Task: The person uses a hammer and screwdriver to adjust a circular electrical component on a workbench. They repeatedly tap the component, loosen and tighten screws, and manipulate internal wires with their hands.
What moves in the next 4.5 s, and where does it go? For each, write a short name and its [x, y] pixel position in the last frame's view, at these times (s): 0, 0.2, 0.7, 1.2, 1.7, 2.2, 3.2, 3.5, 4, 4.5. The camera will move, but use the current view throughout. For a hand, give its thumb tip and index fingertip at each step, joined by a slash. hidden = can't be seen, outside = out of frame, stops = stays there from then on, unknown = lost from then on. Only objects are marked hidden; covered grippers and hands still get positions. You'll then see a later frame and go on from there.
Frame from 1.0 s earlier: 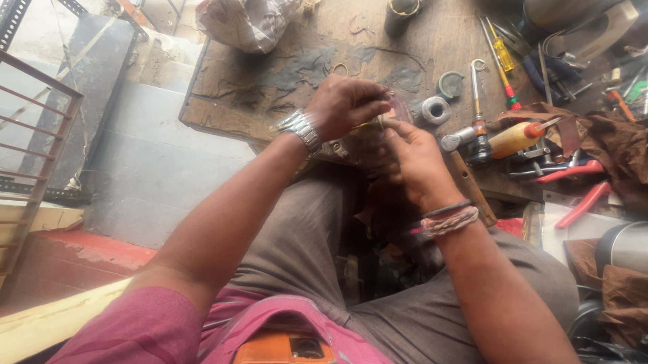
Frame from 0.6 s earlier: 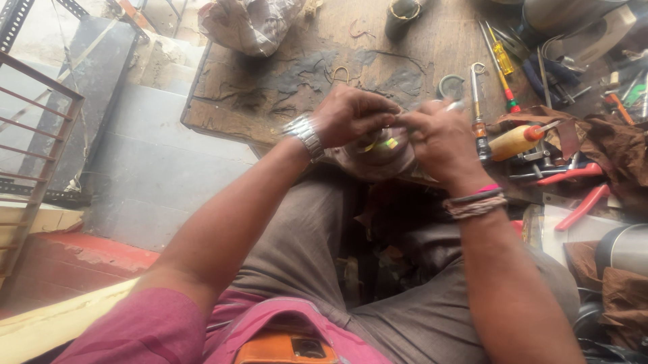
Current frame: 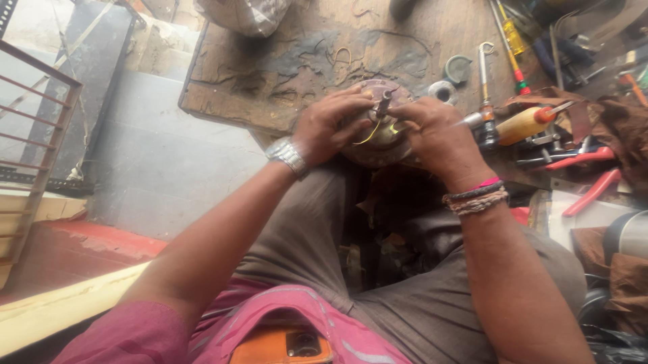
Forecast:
round maroon fan motor with shaft and wires: [379, 123] [377, 124] [380, 121] [381, 112] [382, 108] [380, 109] [389, 112] [381, 108] [381, 108] [391, 118]
small green screwdriver: hidden hidden hidden hidden [397, 134] [462, 80] [537, 71] [534, 73] [525, 89] [469, 80]
left hand: [370, 120]/[373, 101] [368, 124]/[371, 102] [371, 154]/[377, 90] [375, 145]/[372, 87] [378, 144]/[367, 91] [369, 145]/[366, 143] [404, 88]/[373, 90] [420, 158]/[403, 153] outside/[543, 361] [388, 55]/[390, 55]
right hand: [402, 122]/[391, 109] [402, 124]/[391, 109] [401, 127]/[390, 110] [398, 114]/[389, 102] [388, 152]/[381, 136] [439, 88]/[442, 77] [497, 73]/[501, 69] [493, 74]/[499, 71] [484, 91]/[492, 79] [463, 102]/[479, 73]

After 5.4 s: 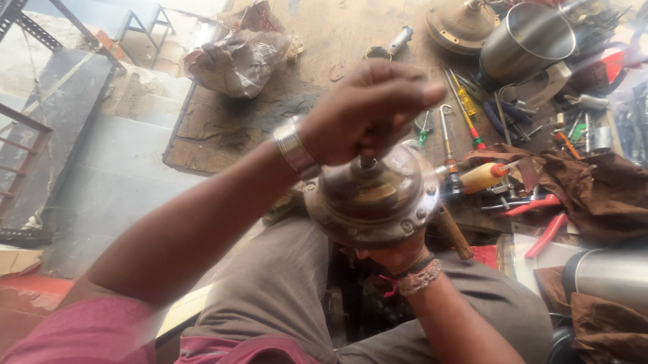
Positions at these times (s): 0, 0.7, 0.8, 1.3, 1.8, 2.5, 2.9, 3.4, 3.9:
round maroon fan motor with shaft and wires: [372, 192] [375, 175] [367, 171] [351, 171] [337, 163] [335, 150] [333, 160] [357, 175] [395, 183]
wooden-handled hammer: [453, 231] [453, 231] [453, 231] [434, 195] [420, 197] [440, 214] [417, 212] [448, 210] [448, 210]
left hand: [418, 82]/[388, 123] outside/[352, 59] outside/[357, 65] [381, 16]/[359, 82] [369, 25]/[347, 82] [341, 3]/[329, 68] [358, 21]/[339, 75] [375, 16]/[348, 71] outside/[354, 66]
right hand: [415, 176]/[361, 167] [361, 219]/[344, 245] [344, 229]/[333, 283] [424, 210]/[441, 194] [416, 203]/[425, 186] [432, 200]/[408, 214] [414, 216]/[420, 196] [391, 220]/[392, 164] [400, 207]/[359, 205]

